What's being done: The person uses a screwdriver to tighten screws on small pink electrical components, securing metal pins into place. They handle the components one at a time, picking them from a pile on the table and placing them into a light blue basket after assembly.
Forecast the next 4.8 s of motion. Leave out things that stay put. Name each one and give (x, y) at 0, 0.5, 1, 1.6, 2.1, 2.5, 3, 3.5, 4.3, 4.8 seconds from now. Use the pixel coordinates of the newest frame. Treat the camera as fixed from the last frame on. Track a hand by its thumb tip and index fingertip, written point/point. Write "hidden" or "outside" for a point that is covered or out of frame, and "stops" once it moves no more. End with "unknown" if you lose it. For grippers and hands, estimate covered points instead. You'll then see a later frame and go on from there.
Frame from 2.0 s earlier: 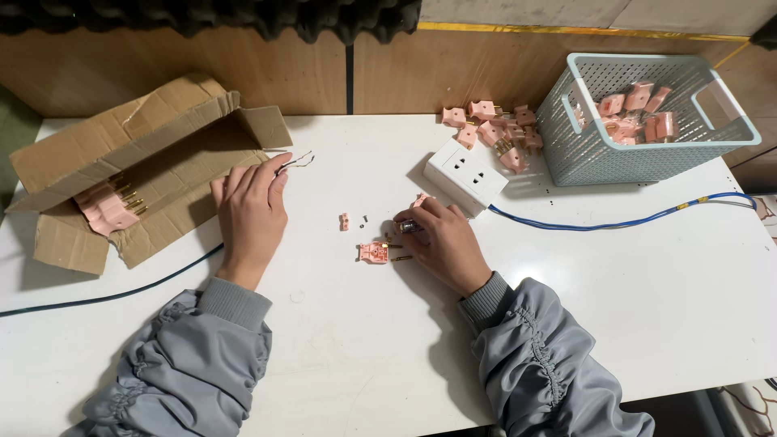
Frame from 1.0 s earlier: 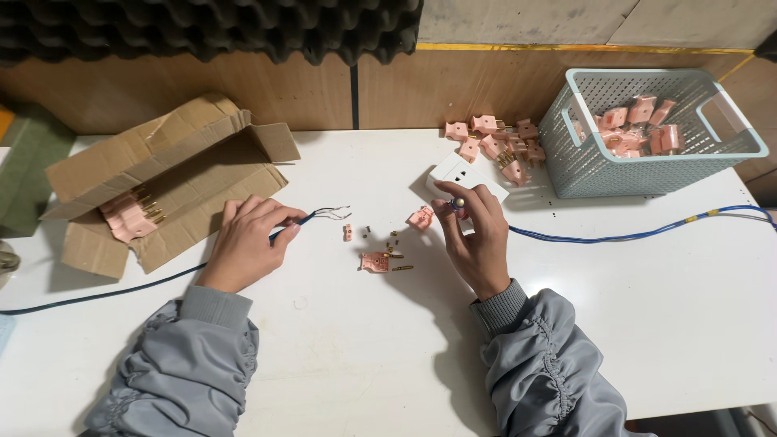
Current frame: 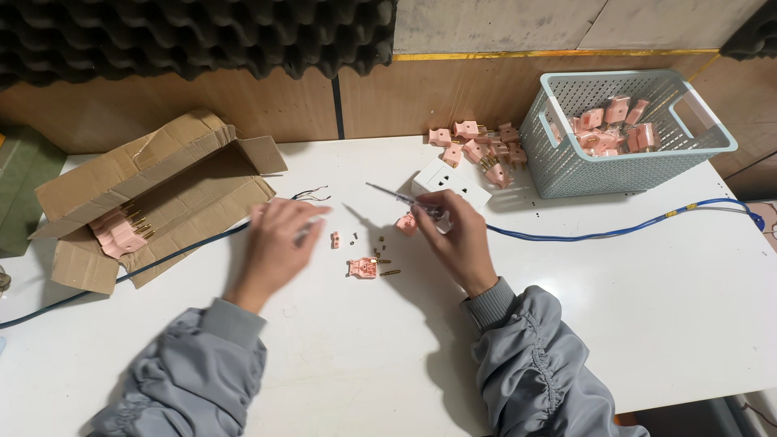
clear-handled tester screwdriver: (409, 200) (389, 221) (384, 221) (374, 220) stops
left hand: (321, 224)/(329, 214) (382, 241)/(382, 238) (357, 230)/(357, 226) (346, 234)/(354, 229) (358, 246)/(360, 233) (363, 250)/(370, 246) (363, 254)/(369, 250) (368, 257)/(369, 257) (368, 269)/(366, 258) (366, 269)/(365, 260)
right hand: (412, 211)/(418, 198) (394, 237)/(398, 225) (392, 238)/(394, 222) (389, 258)/(388, 250) (380, 260)/(380, 255) stops

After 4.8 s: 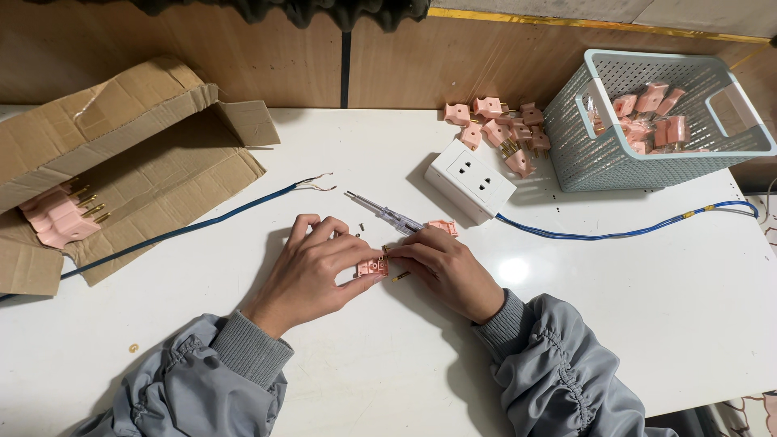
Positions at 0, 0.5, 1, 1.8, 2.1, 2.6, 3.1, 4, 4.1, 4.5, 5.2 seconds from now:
clear-handled tester screwdriver: (387, 214) (387, 214) (387, 214) (393, 216) (392, 216) (436, 204) (460, 200) (450, 220) (449, 225) (437, 245) (444, 243)
left hand: (380, 272)/(379, 261) (379, 271)/(378, 255) (382, 275)/(380, 244) (344, 246)/(347, 216) (373, 264)/(370, 229) (386, 293)/(371, 267) (369, 237)/(370, 230) (377, 244)/(371, 252) (375, 248)/(370, 255) (376, 254)/(384, 242) (372, 259)/(387, 246)
right hand: (398, 260)/(395, 255) (400, 261)/(392, 259) (406, 256)/(398, 249) (419, 237)/(420, 212) (418, 234)/(421, 219) (451, 209)/(456, 193) (474, 203)/(479, 188) (470, 220)/(471, 202) (469, 227)/(471, 207) (455, 247)/(456, 228) (465, 244)/(465, 224)

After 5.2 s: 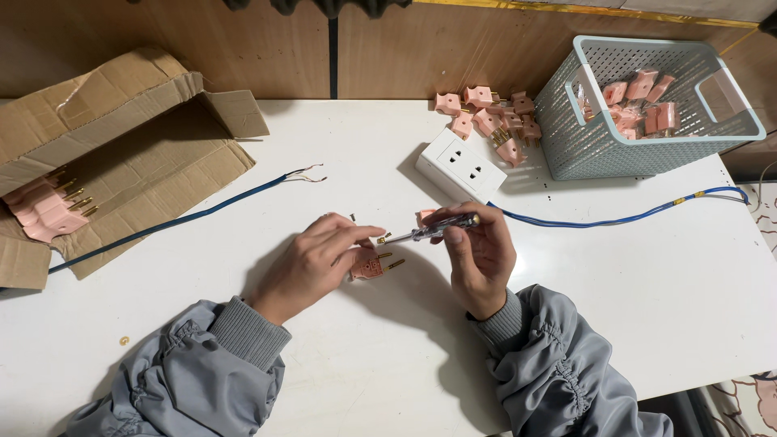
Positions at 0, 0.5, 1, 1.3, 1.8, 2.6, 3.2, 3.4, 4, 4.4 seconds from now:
clear-handled tester screwdriver: (430, 229) (418, 241) (424, 227) (420, 227) (414, 234) (409, 238) (407, 244) (407, 243) (409, 239) (414, 236)
left hand: (360, 249)/(374, 235) (373, 260)/(384, 233) (350, 258)/(355, 269) (356, 254)/(364, 259) (364, 258)/(374, 235) (375, 262)/(383, 234) (369, 261)/(383, 238) (368, 262)/(381, 238) (371, 266)/(368, 262) (374, 265)/(369, 259)
right hand: (451, 230)/(451, 211) (433, 241)/(433, 222) (441, 229)/(447, 202) (438, 227)/(443, 200) (427, 233)/(429, 207) (416, 242)/(417, 211) (408, 248)/(408, 215) (407, 247)/(408, 216) (409, 245)/(411, 213) (417, 238)/(418, 207)

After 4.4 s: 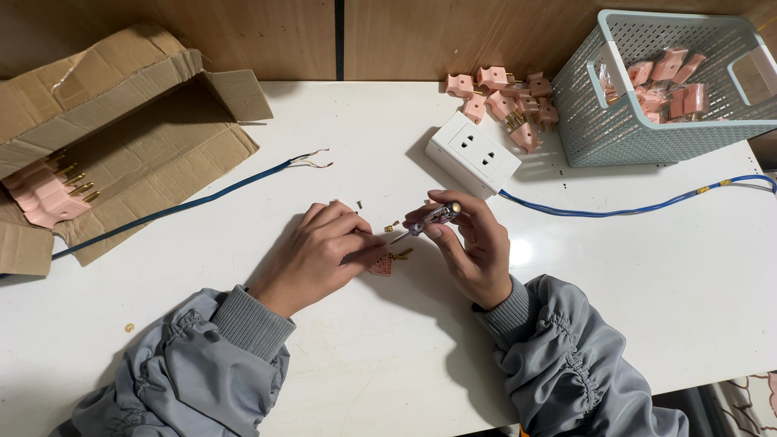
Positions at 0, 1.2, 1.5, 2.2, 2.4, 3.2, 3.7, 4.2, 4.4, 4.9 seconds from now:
clear-handled tester screwdriver: (425, 223) (427, 225) (423, 226) (423, 226) (426, 227) (426, 222) (410, 260) (412, 258) (420, 252) (408, 277)
open pink plug body with brass pins: (380, 263) (374, 254) (374, 255) (372, 256) (372, 255) (369, 252) (373, 250) (375, 253) (376, 250) (372, 259)
left hand: (382, 253)/(377, 247) (388, 248)/(381, 247) (379, 243)/(380, 249) (378, 242)/(379, 242) (377, 242)/(382, 240) (374, 269)/(369, 246) (377, 268)/(374, 244) (364, 234)/(375, 215) (359, 226)/(373, 219) (379, 276)/(375, 247)
right hand: (428, 225)/(430, 193) (427, 227)/(429, 195) (423, 231)/(425, 198) (425, 230)/(429, 200) (430, 231)/(434, 202) (432, 224)/(435, 197) (402, 249)/(394, 240) (397, 266)/(395, 247) (396, 267)/(392, 254) (398, 250)/(401, 258)

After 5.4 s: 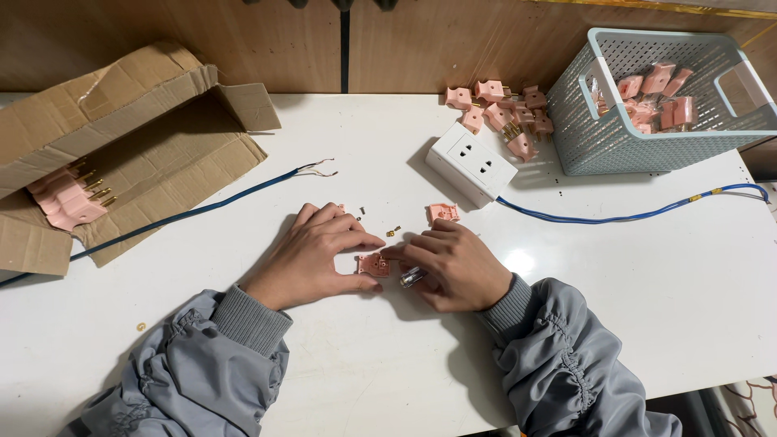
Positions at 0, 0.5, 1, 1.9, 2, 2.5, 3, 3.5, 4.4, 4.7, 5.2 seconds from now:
clear-handled tester screwdriver: (413, 276) (444, 236) (440, 235) (438, 226) (440, 226) (423, 234) (422, 235) (421, 237) (424, 238) stops
left hand: (380, 290)/(376, 251) (341, 242)/(334, 240) (352, 243)/(346, 235) (379, 252)/(389, 235) (379, 254)/(388, 236) (371, 253)/(382, 239) (350, 245)/(389, 235) (352, 246)/(385, 240) (389, 266)/(389, 233) (381, 261)/(381, 231) (385, 263)/(383, 235)
right hand: (409, 278)/(396, 264) (429, 239)/(419, 226) (424, 237)/(414, 211) (432, 228)/(448, 178) (434, 228)/(450, 180) (417, 240)/(425, 193) (415, 241)/(421, 195) (410, 246)/(414, 201) (412, 246)/(417, 202) (422, 238)/(429, 195) (418, 240)/(423, 197)

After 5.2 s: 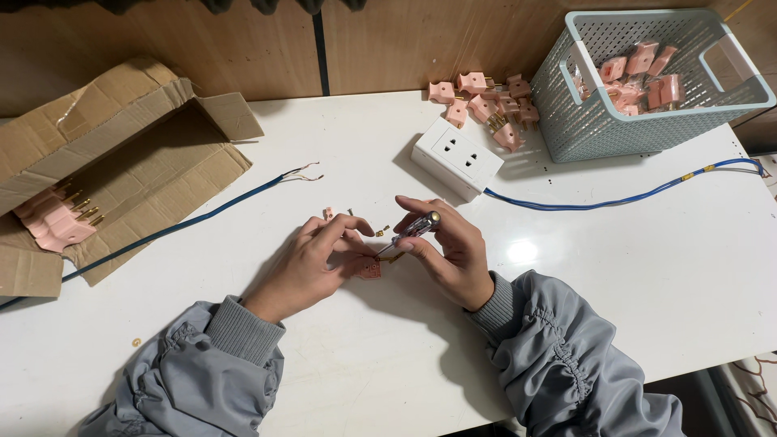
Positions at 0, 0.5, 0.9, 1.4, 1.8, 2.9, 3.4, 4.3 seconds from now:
clear-handled tester screwdriver: (410, 232) (406, 236) (405, 238) (396, 255) (399, 250) (404, 242) stops
left hand: (372, 264)/(368, 236) (373, 264)/(374, 241) (372, 261)/(375, 241) (365, 263)/(375, 243) (363, 266)/(373, 251) (369, 262)/(375, 251) stops
right hand: (402, 239)/(404, 196) (394, 246)/(396, 202) (392, 248)/(395, 204) (387, 266)/(382, 219) (392, 263)/(398, 208) (391, 256)/(398, 205) (394, 254)/(400, 201) (395, 250)/(403, 201)

